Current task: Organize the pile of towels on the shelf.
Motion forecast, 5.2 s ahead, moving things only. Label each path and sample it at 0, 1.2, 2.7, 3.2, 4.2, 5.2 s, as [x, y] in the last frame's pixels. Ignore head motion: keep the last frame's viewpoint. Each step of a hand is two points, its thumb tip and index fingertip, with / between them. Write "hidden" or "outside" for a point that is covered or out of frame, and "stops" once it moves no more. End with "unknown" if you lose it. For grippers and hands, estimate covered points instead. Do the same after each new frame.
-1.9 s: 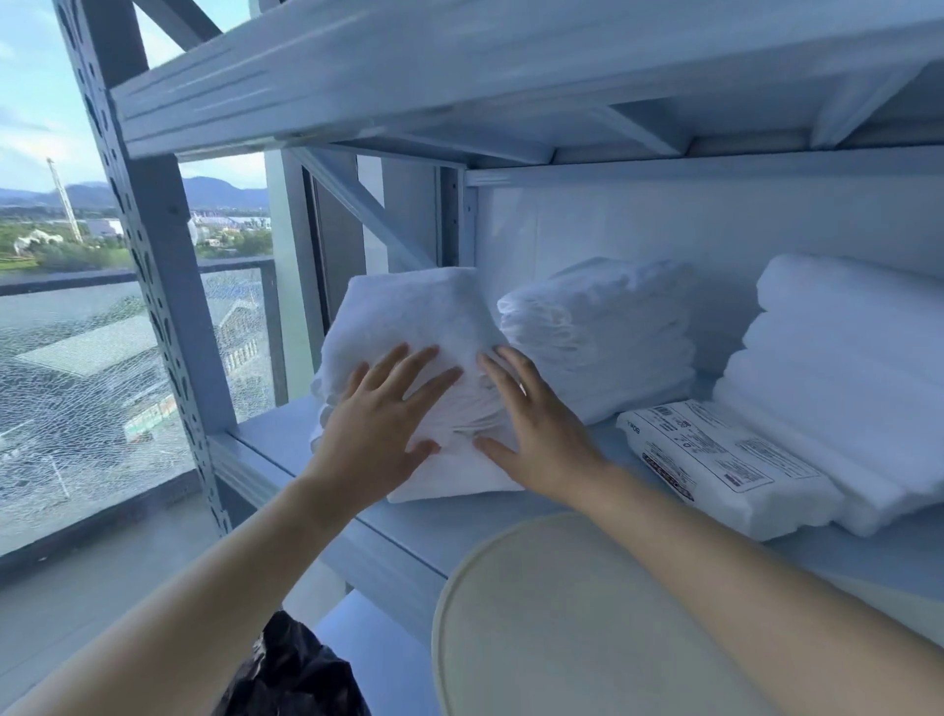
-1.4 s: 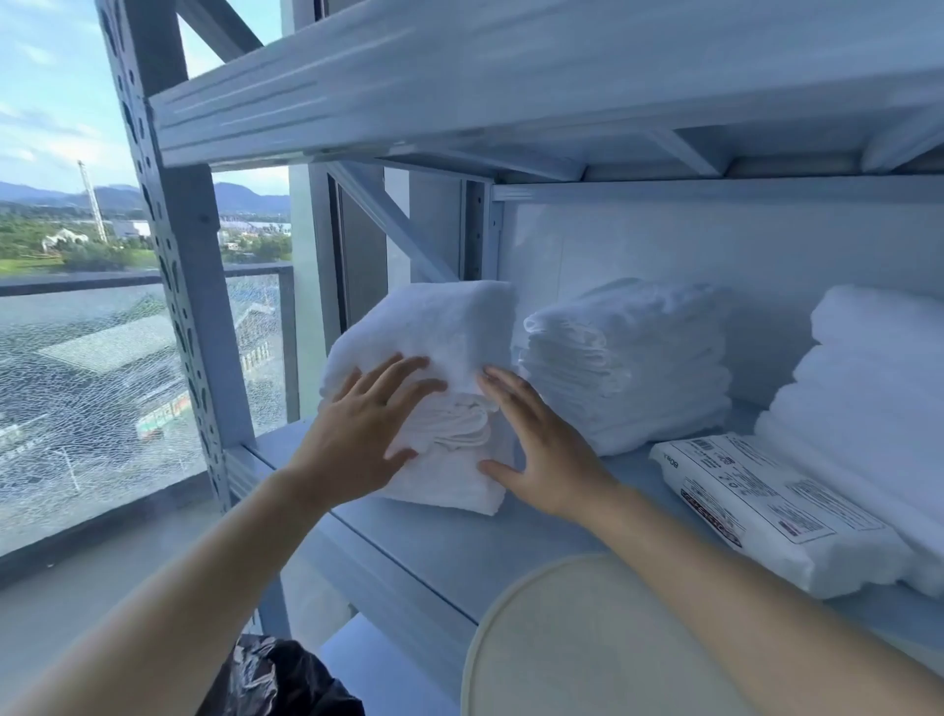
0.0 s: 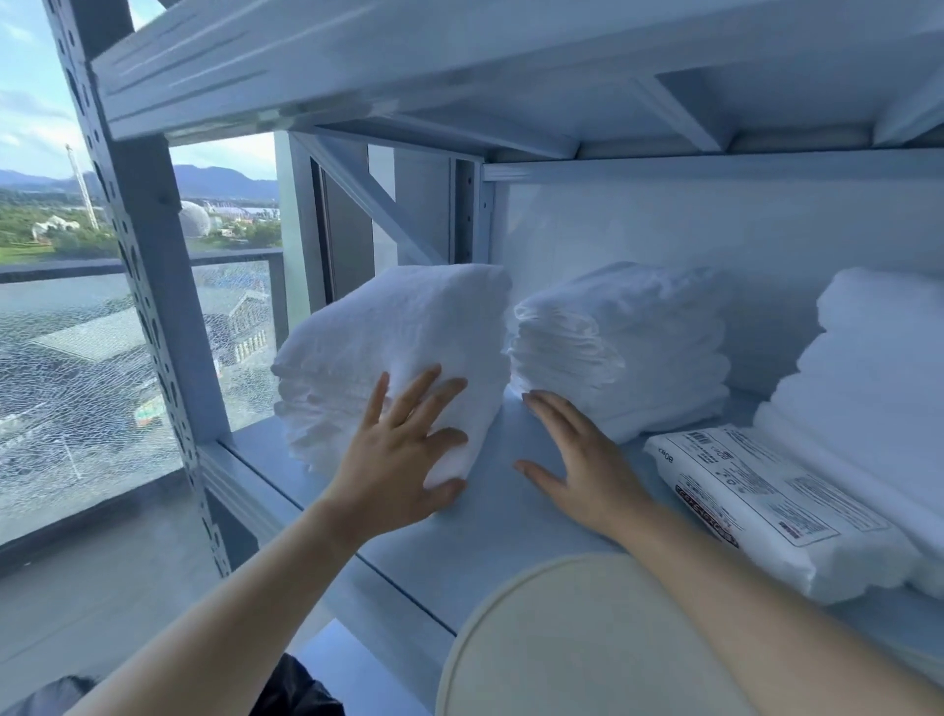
stack of thick folded white towels: [398, 376] [411, 383] [691, 390] stops
tall stack of folded white towels: [873, 399] [873, 399] [873, 399] [873, 399] outside [943, 408]
left hand: [453, 486]/[449, 452] [399, 479]/[420, 444] [569, 406]/[580, 382] [599, 389]/[605, 365] outside [868, 462]/[899, 358]
right hand: [516, 459]/[526, 392] [520, 476]/[517, 448] [644, 407]/[620, 393] [654, 393]/[648, 363] outside outside

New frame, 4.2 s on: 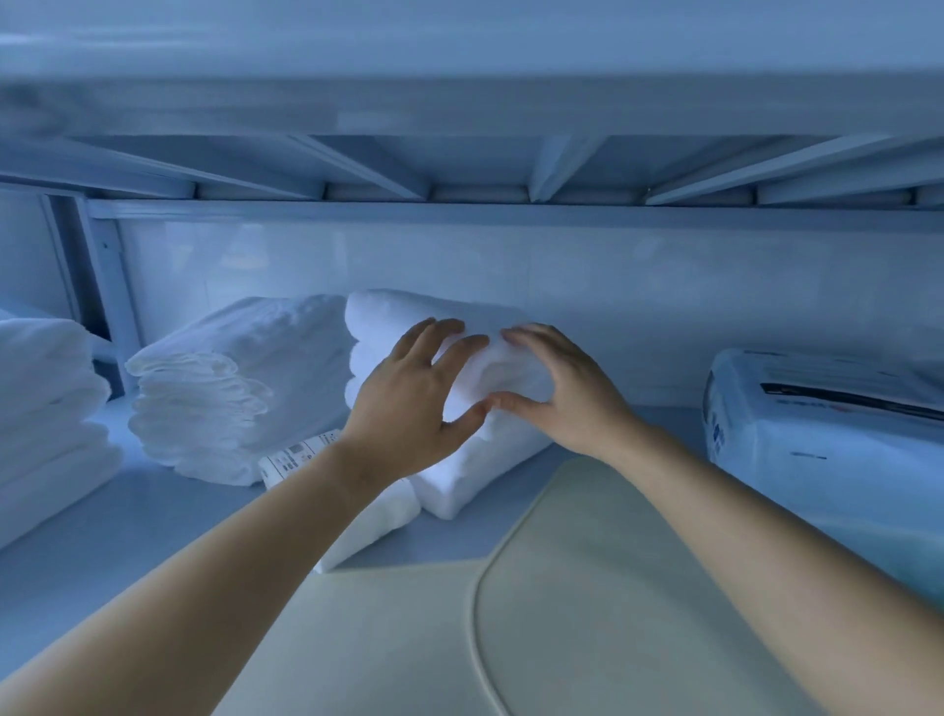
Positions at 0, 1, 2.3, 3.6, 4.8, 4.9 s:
tall stack of folded white towels: [454, 399] [466, 383] [458, 377] [467, 375] [461, 379] [461, 381]
left hand: [491, 398]/[481, 337] [391, 436]/[390, 356] [400, 456]/[421, 351] [502, 457]/[516, 358] [444, 443]/[484, 390] [438, 444]/[477, 390]
right hand: [486, 394]/[502, 333] [489, 402]/[478, 347] [519, 431]/[512, 353] [560, 429]/[568, 355] [561, 429]/[575, 361] [550, 435]/[563, 365]

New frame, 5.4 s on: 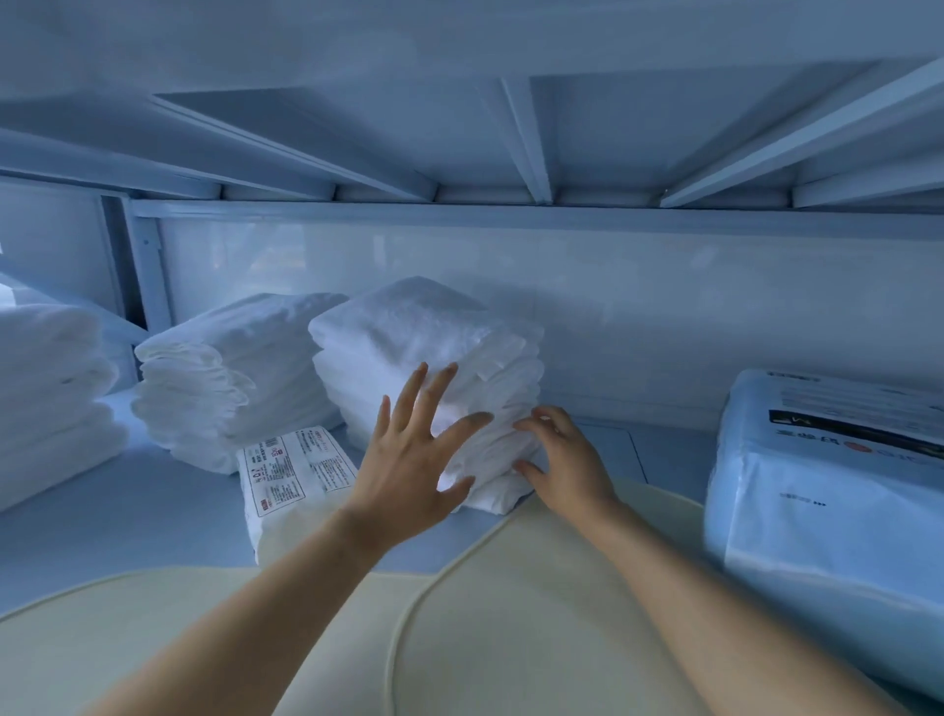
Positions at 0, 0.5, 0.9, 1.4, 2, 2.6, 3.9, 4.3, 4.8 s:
tall stack of folded white towels: [428, 387] [434, 387] [435, 389] [456, 391] [459, 393] [465, 395] [437, 392] stops
left hand: [468, 482]/[481, 420] [463, 495]/[476, 454] [456, 493]/[474, 451] [415, 462]/[457, 448] [434, 496]/[463, 464] [414, 467]/[465, 424] [390, 480]/[407, 468] [393, 474]/[401, 459] [452, 580]/[430, 551]
right hand: [517, 462]/[516, 425] [524, 445]/[514, 429] [525, 455]/[512, 433] [525, 459]/[514, 447] [516, 476]/[508, 429] [512, 460]/[502, 441] [483, 464]/[481, 447] [465, 488]/[461, 468] [474, 532]/[463, 508]

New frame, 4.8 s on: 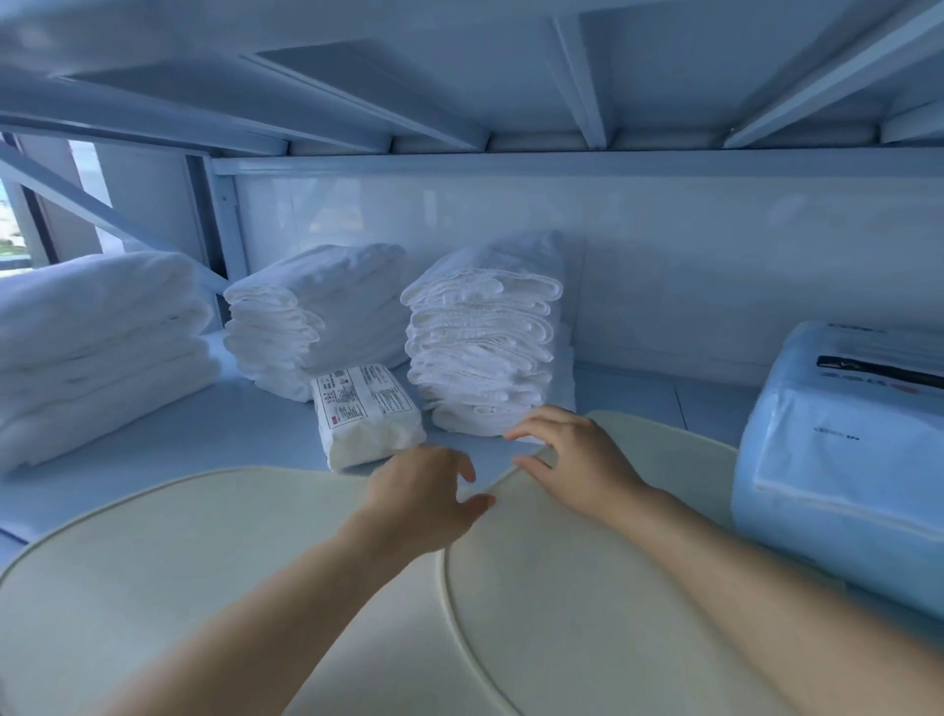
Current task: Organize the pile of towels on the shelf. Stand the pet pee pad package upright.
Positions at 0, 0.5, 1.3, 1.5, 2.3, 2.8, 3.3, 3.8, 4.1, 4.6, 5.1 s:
light blue honeycare pee pad package: [848, 450] [848, 450] [848, 450] [848, 450] [848, 450] [932, 455] [871, 465] [855, 445] [866, 437] [861, 372] [855, 327]
left hand: [494, 491]/[476, 467] [492, 492]/[487, 476] [507, 446]/[517, 433] [505, 483]/[505, 439] [785, 481]/[759, 462] [783, 452]/[744, 456] [725, 401]/[694, 414] [718, 382]/[690, 395] [725, 373]/[700, 386] [719, 297]/[699, 307] [716, 373]/[711, 258]
right hand: [515, 454]/[506, 434] [560, 480]/[545, 457] [621, 513]/[618, 479] [661, 523]/[655, 486] [918, 493]/[892, 445] [884, 502]/[874, 431] [855, 549]/[845, 460] [845, 510]/[835, 433] [819, 538]/[819, 403] [860, 489]/[860, 396] [898, 398]/[898, 355]

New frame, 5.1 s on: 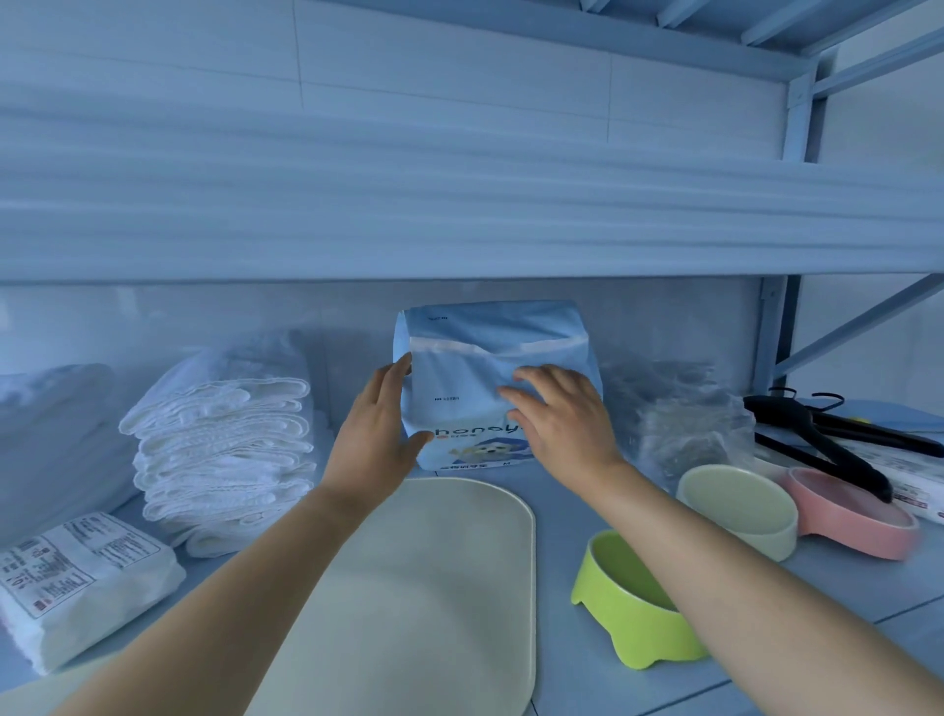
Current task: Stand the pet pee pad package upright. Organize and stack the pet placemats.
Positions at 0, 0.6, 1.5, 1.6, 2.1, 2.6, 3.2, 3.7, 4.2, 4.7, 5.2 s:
light blue honeycare pee pad package: [494, 384] [491, 374] [473, 369] stops
small beige pet placemat: [406, 605] [406, 605] [406, 605] [406, 605] [406, 605] [406, 605] [406, 605] [406, 605] [406, 605] [406, 605] [364, 580]
lime green pet bowl: [643, 601] [643, 601] [643, 601] [643, 601] [643, 601] [643, 601] [643, 601] [661, 605] [651, 546] [628, 516] [628, 516]
left hand: [430, 431]/[407, 356] [426, 380]/[463, 330] [437, 430]/[456, 372] [438, 429]/[460, 372] [436, 435]/[444, 380] [415, 470]/[416, 417] [444, 553]/[441, 499] [567, 613]/[552, 561] [588, 583]/[561, 536] [541, 627]/[497, 599] [530, 653]/[516, 624]
right hand: [519, 421]/[511, 398] [545, 395]/[512, 361] [530, 412]/[500, 370] [526, 411]/[496, 371] [510, 419]/[487, 380] [481, 447]/[460, 406] [470, 508]/[445, 456] [597, 593]/[572, 537] [625, 558]/[610, 533] [567, 559]/[538, 527] [531, 590]/[506, 575]

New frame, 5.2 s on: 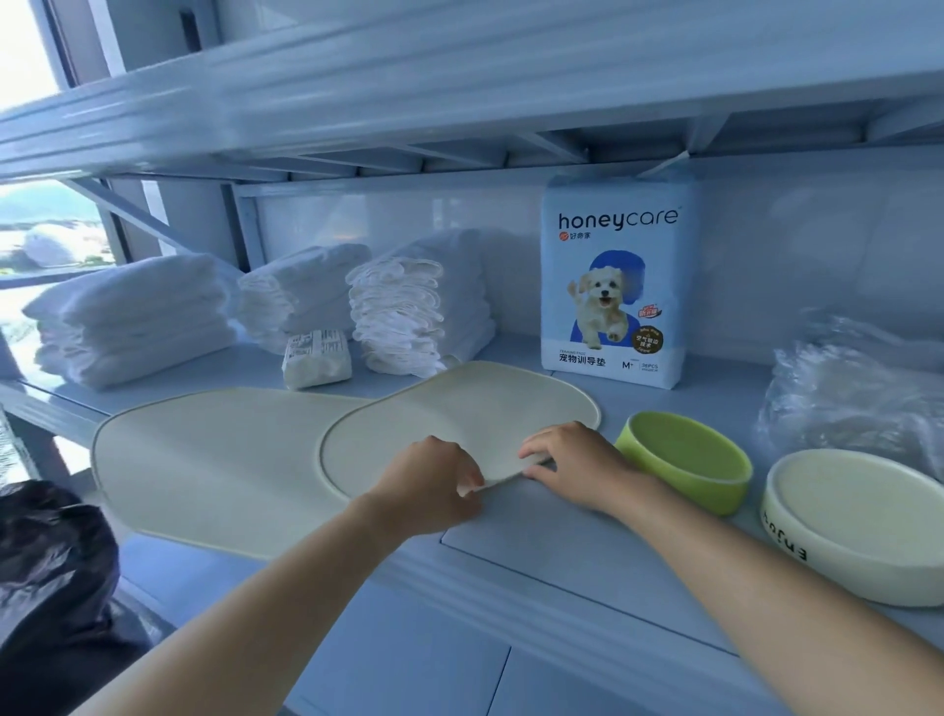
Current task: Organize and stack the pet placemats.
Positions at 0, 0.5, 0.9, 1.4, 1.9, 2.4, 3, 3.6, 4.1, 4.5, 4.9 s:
small beige pet placemat: [457, 425] [454, 415] [422, 442] [416, 447] [416, 455] [421, 471] [420, 465] [407, 450] [407, 450] [408, 447] [405, 461]
left hand: [474, 490]/[487, 475] [381, 445]/[419, 442] [289, 496]/[336, 493] [344, 471]/[366, 467] [392, 425]/[403, 421] [402, 402]/[410, 391] [400, 400]/[402, 377] [453, 442]/[454, 419] [463, 508]/[467, 467] [439, 477]/[437, 495] [410, 503]/[417, 511]
right hand: [522, 464]/[516, 448] [495, 452]/[483, 450] [414, 488]/[414, 488] [430, 480]/[434, 465] [443, 432]/[445, 417] [459, 408]/[473, 391] [512, 394]/[506, 373] [510, 406]/[503, 387] [478, 517]/[476, 481] [476, 473]/[484, 483] [463, 480]/[484, 502]

